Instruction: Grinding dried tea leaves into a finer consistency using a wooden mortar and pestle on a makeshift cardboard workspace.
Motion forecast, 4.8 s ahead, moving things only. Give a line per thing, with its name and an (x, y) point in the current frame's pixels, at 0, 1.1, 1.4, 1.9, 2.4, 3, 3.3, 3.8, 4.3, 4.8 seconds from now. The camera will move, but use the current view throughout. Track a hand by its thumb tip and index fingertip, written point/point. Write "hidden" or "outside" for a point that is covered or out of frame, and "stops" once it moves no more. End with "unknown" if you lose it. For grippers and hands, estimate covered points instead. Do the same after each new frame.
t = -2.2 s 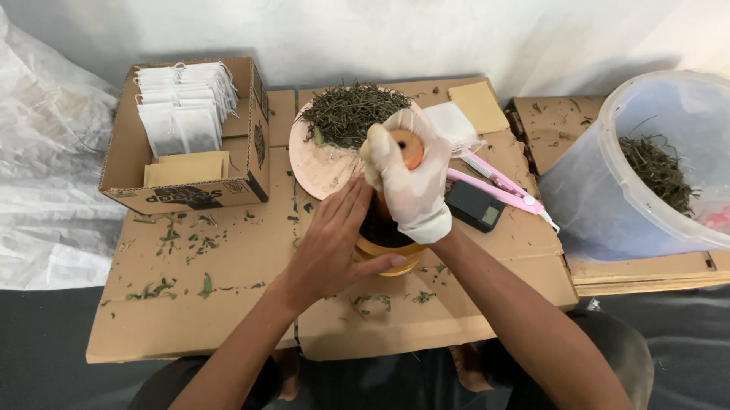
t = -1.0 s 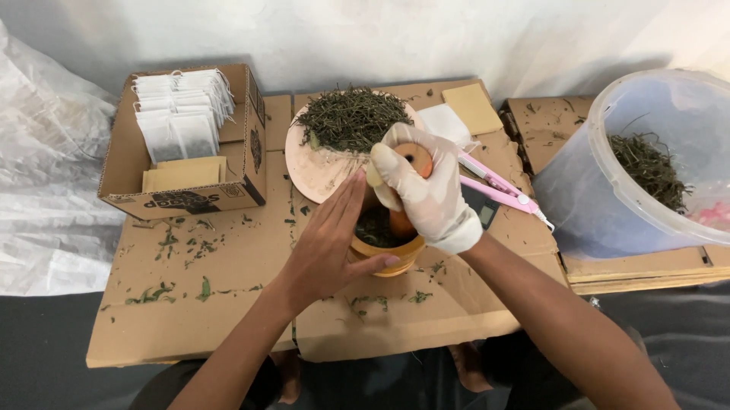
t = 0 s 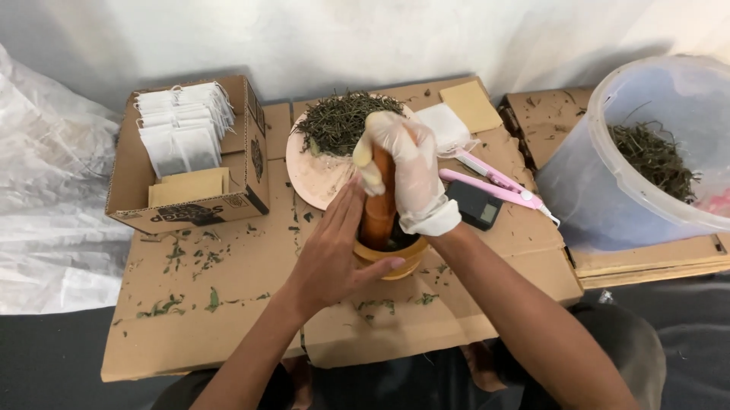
wooden pestle: (380, 198) (412, 208) (393, 183) (403, 195) (401, 212) (389, 196) (394, 204) (380, 193) (388, 190) (385, 207)
right hand: (369, 121)/(360, 158) (382, 157)/(380, 183) (371, 114)/(366, 135) (426, 124)/(394, 152) (364, 202)/(371, 214) (357, 139)/(357, 171) (394, 150)/(378, 187) (343, 142)/(344, 162) (358, 140)/(356, 158) (371, 159)/(358, 189)

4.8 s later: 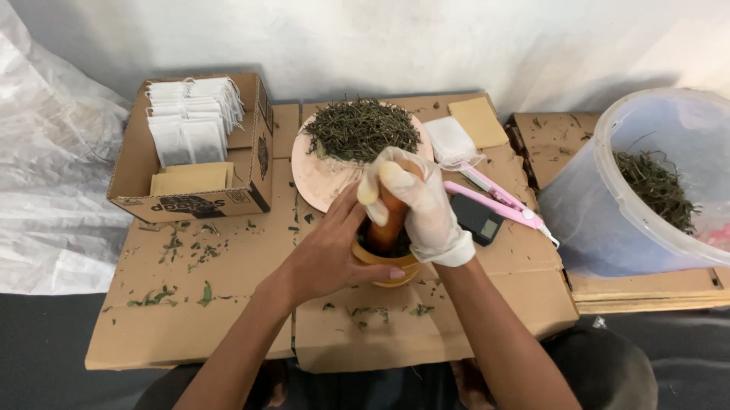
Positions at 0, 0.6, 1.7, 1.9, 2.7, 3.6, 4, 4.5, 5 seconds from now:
wooden pestle: (390, 211) (394, 200) (393, 192) (403, 208) (410, 192) (365, 208) (389, 206) (392, 184) (403, 206)
left hand: (410, 282)/(383, 183) (406, 282)/(381, 184) (408, 283)/(378, 183) (406, 282)/(379, 184) (405, 284)/(376, 186) (401, 277)/(381, 205) (406, 278)/(383, 200) (405, 283)/(376, 186) (408, 281)/(377, 183)
right hand: (379, 162)/(363, 192) (360, 160)/(361, 186) (401, 110)/(381, 150) (362, 173)/(369, 207) (402, 134)/(387, 167) (323, 184)/(326, 204) (339, 177)/(341, 205) (401, 112)/(382, 139) (382, 159)/(374, 189)

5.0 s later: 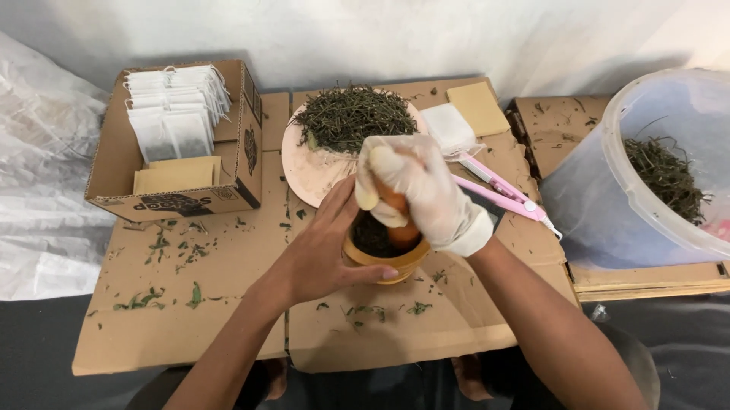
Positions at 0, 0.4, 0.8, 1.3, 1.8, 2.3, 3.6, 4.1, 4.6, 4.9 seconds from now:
wooden pestle: (396, 205) (386, 191) (420, 199) (392, 211) (389, 187) (405, 190) (393, 195) (401, 212) (381, 177) (398, 191)
right hand: (372, 154)/(365, 186) (400, 114)/(373, 151) (441, 130)/(399, 167) (371, 158)/(363, 200) (412, 107)/(380, 141) (400, 90)/(387, 153) (385, 126)/(369, 162) (378, 157)/(373, 202) (389, 85)/(365, 132) (402, 94)/(379, 148)

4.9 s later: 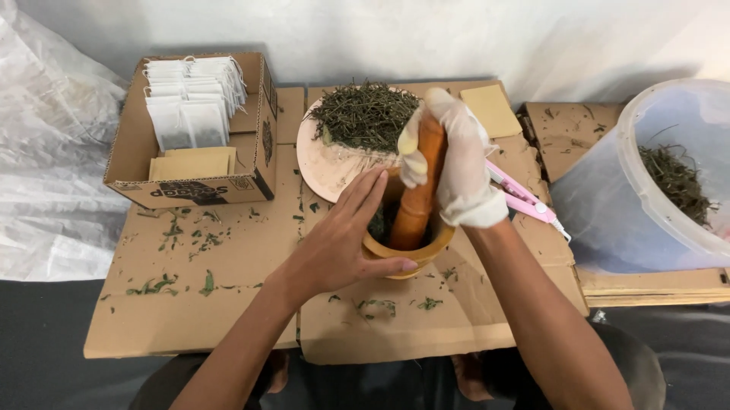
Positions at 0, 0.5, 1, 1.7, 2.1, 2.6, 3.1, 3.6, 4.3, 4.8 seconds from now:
wooden pestle: (420, 186) (409, 171) (415, 185) (425, 177) (446, 192) (417, 183) (422, 177) (427, 192) (437, 196) (413, 181)
right hand: (430, 91)/(403, 143) (430, 81)/(393, 134) (443, 110)/(405, 162) (479, 98)/(429, 138) (484, 121)/(451, 161) (450, 97)/(412, 149) (468, 98)/(415, 140) (445, 108)/(412, 167) (462, 116)/(436, 168) (459, 88)/(417, 134)

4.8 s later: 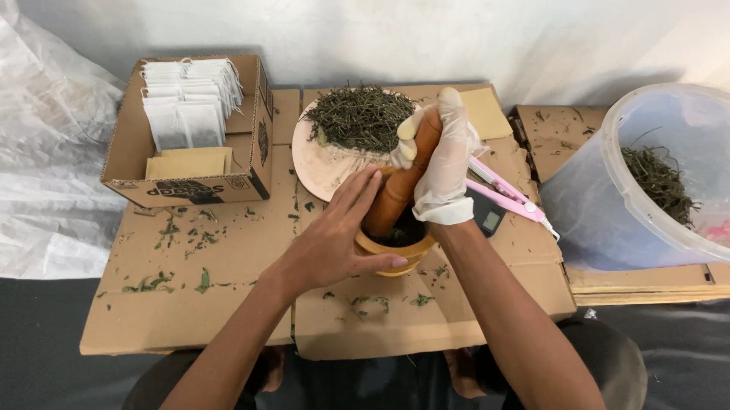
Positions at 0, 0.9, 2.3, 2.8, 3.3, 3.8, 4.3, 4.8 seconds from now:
wooden pestle: (405, 179) (397, 180) (398, 200) (404, 185) (424, 191) (402, 194) (410, 192) (403, 185)
right hand: (448, 89)/(409, 133) (425, 90)/(392, 135) (365, 145)/(372, 192) (429, 99)/(415, 135) (408, 115)/(406, 163) (389, 132)/(387, 167) (411, 134)/(386, 164) (416, 100)/(391, 138)

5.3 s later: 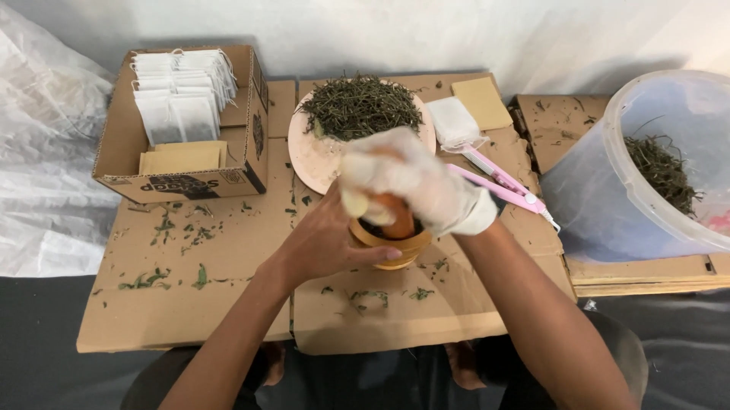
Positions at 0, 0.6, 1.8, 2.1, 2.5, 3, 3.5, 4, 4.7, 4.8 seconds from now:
wooden pestle: (390, 196) (419, 176) (401, 186) (381, 189) (390, 173) (399, 166) (398, 183) (406, 177) (412, 173) (405, 167)
right hand: (343, 179)/(349, 202) (448, 91)/(419, 125) (378, 109)/(372, 149) (346, 119)/(341, 146) (397, 78)/(367, 128) (411, 94)/(376, 134) (383, 116)/(370, 168) (402, 89)/(382, 146) (446, 98)/(403, 128) (436, 88)/(392, 121)

